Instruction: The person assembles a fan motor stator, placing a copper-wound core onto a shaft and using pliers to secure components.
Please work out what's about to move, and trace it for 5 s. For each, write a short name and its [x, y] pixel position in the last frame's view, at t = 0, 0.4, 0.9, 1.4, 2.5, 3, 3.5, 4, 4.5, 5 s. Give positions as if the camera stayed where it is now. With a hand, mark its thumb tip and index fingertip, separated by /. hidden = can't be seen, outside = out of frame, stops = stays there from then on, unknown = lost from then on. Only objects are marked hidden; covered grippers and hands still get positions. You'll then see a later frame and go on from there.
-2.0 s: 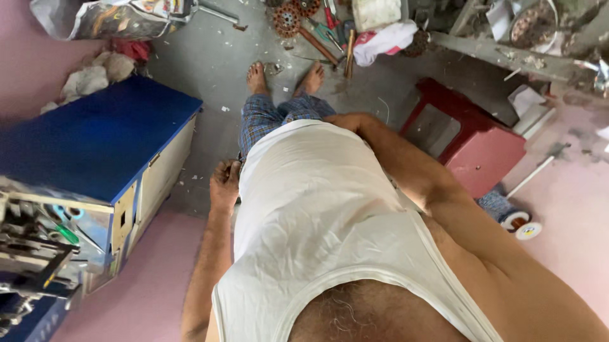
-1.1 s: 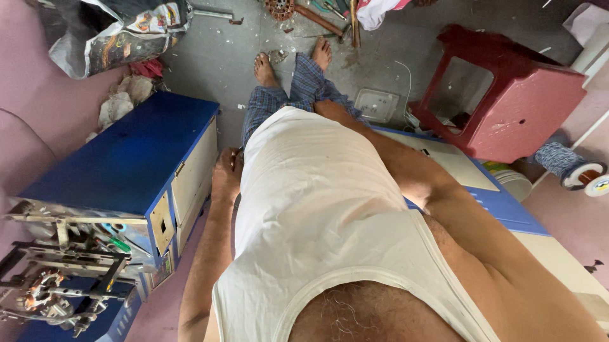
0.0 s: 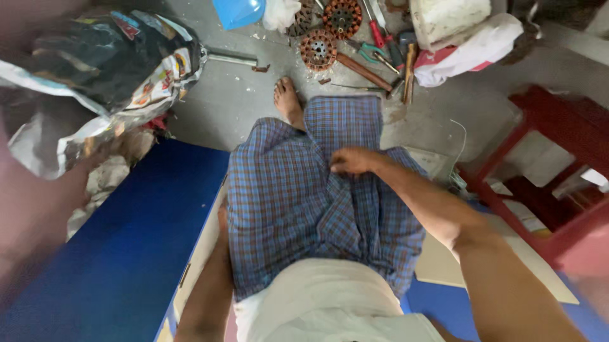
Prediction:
blue plastic dustpan: [238, 10] [238, 10] [238, 10] [238, 10] [238, 10] [238, 10] outside outside stops
crumpled white plastic bag: [281, 13] [281, 13] [281, 13] [281, 13] [281, 13] [281, 13] outside outside stops
copper-wound stator with white insulation: [319, 49] [319, 49] [323, 31] [327, 13] [262, 55] stops
hammer with reddish-brown handle: [366, 73] [366, 73] [366, 73] [366, 73] [366, 73] [366, 73] [366, 73] [366, 73] [366, 73] [387, 48]
left hand: [241, 192]/[237, 195] [238, 131]/[224, 127] [236, 108]/[211, 101] [246, 105]/[224, 98] [225, 101]/[207, 91] [262, 29]/[259, 16] outside [338, 25]/[345, 5] [344, 93]/[350, 90] [342, 63]/[349, 51]
right hand: [332, 168]/[331, 166] [323, 69]/[304, 37] [331, 33]/[315, 16] [324, 33]/outside [343, 80]/[344, 63] [331, 110]/[340, 96] [346, 99]/[348, 86] [330, 106]/[328, 92] [372, 77]/[373, 73] [381, 46]/[388, 40]

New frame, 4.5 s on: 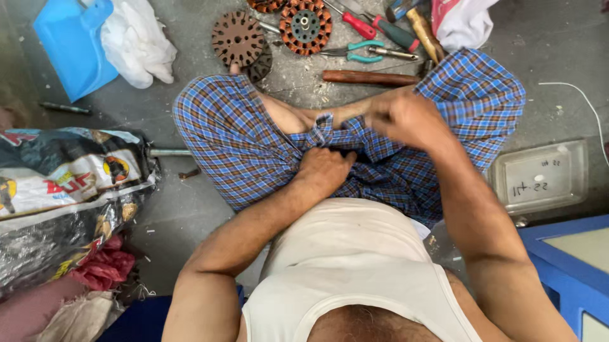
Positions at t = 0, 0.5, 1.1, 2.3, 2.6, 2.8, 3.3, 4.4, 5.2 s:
dark bare stator core: [257, 63] [257, 63] [257, 63] [248, 51] [216, 14] [218, 13] [235, 74] [166, 240] [166, 240]
purple-rimmed copper-wound stator with shaft: [305, 26] [305, 26] [305, 26] [305, 26] [305, 26] [305, 26] [305, 26] [305, 26] [312, 57]
left hand: [343, 165]/[350, 155] [268, 160]/[261, 134] [55, 102]/[14, 81] [157, 80]/[143, 69] [169, 78]/[156, 67] [175, 73]/[165, 58] [208, 109]/[199, 92] [148, 246]/[131, 255] [236, 184]/[205, 165]
right hand: [370, 123]/[370, 117] [365, 75]/[372, 63] [330, 91]/[341, 74] [259, 85]/[240, 22] [225, 58]/outside outside [280, 30]/[235, 43] [323, 65]/[325, 35] [321, 33]/[321, 24]

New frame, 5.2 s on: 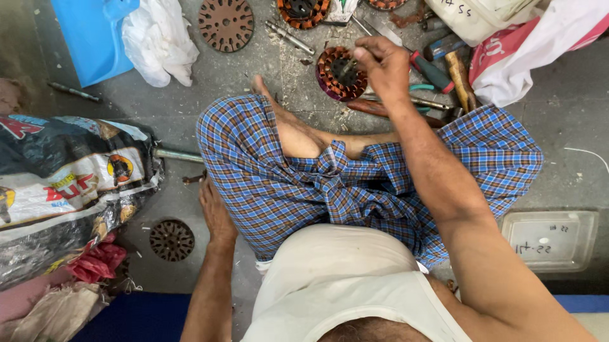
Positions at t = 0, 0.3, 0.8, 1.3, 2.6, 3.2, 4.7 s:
purple-rimmed copper-wound stator with shaft: [342, 73] [346, 79] [349, 78] [351, 64] [351, 65] [346, 66] [215, 17]
left hand: [248, 191]/[219, 169] [236, 211]/[197, 181] [332, 99]/[343, 65] [349, 67]/[344, 50] [349, 62]/[341, 43] [347, 69]/[338, 42] [187, 18]/outside
right hand: [356, 52]/[357, 43] [371, 42]/[366, 38] [363, 39]/[356, 36] [372, 54]/[368, 41] [408, 102]/[410, 90] [409, 101]/[414, 94] [406, 91]/[404, 80]

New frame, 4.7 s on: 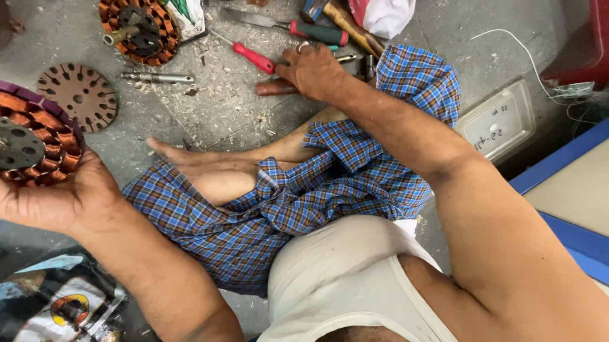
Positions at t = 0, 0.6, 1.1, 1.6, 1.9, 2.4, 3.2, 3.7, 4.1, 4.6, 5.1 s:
purple-rimmed copper-wound stator with shaft: [24, 138] [19, 130] [12, 116] [30, 113] [34, 114] [41, 119] [42, 116] [49, 118] [58, 113] [102, 111] [116, 94]
white and pink bag: [383, 14] outside [490, 12] [447, 10] [441, 12] outside outside stops
plastic tub of white insulation pieces: outside outside outside outside outside outside outside outside [459, 9] [428, 35] [428, 35]
left hand: outside outside outside outside outside outside outside outside [17, 125]/[7, 102] [86, 106]/[49, 94] [146, 102]/[97, 72]
right hand: [289, 79]/[282, 69] [388, 30]/[396, 6] [468, 58]/[486, 22] [450, 30]/[463, 22] [435, 29]/[441, 17] outside [334, 7]/outside [435, 35]/[443, 21] [464, 76]/[466, 58] outside outside

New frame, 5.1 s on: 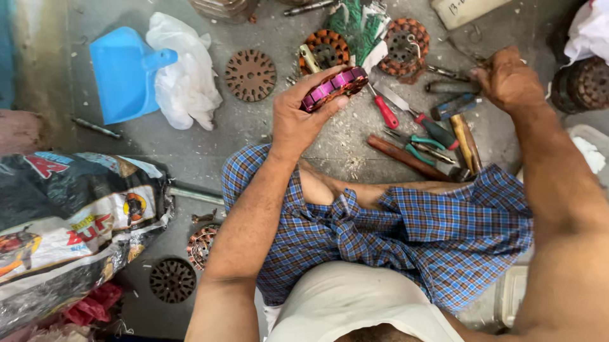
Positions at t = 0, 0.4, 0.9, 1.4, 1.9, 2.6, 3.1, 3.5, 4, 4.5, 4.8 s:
purple-rimmed copper-wound stator with shaft: [335, 88] [343, 101] [349, 112] [351, 115] [350, 115] [351, 108] [342, 99] [331, 97] [334, 104] stops
yellow-handled pliers: [478, 59] [415, 153] [389, 168] [382, 170] [380, 157] [384, 150] [384, 141] [366, 137] [365, 135] [365, 134] [360, 134]
left hand: [347, 103]/[337, 70] [353, 111]/[349, 82] [356, 120]/[359, 96] [356, 125]/[361, 100] [352, 125]/[359, 99] [354, 118]/[354, 95] [339, 109]/[338, 92] [329, 107]/[322, 91] [329, 116]/[329, 98] stops
right hand: [471, 74]/[494, 68] [419, 169]/[404, 159] [387, 186]/[374, 152] [386, 182]/[373, 155] [382, 177]/[386, 152] [373, 162]/[378, 144] [376, 155]/[368, 149] [359, 150]/[351, 137] [361, 149]/[361, 145] [364, 147]/[364, 130] [349, 147]/[360, 131]

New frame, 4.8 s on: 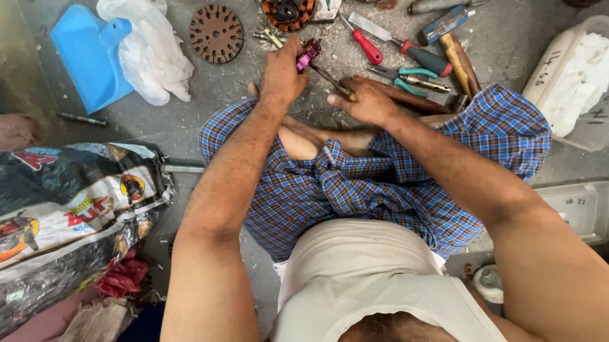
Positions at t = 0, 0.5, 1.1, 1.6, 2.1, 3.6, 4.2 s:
purple-rimmed copper-wound stator with shaft: [306, 55] [304, 56] [296, 56] [296, 46] [291, 47] [293, 46] [296, 56]
yellow-handled pliers: [336, 84] [335, 80] [326, 75] [331, 65] [325, 73] [325, 67] [328, 84]
left hand: [303, 75]/[299, 51] [301, 72]/[296, 46] [297, 86]/[292, 45] [295, 66]/[288, 32] [290, 69]/[280, 42] [290, 72]/[282, 39] [291, 80]/[280, 58]
right hand: [330, 100]/[342, 81] [331, 97]/[346, 82] [314, 87]/[337, 81] [334, 82]/[344, 66] [326, 91]/[339, 79] [321, 83]/[337, 71] [324, 93]/[340, 90]

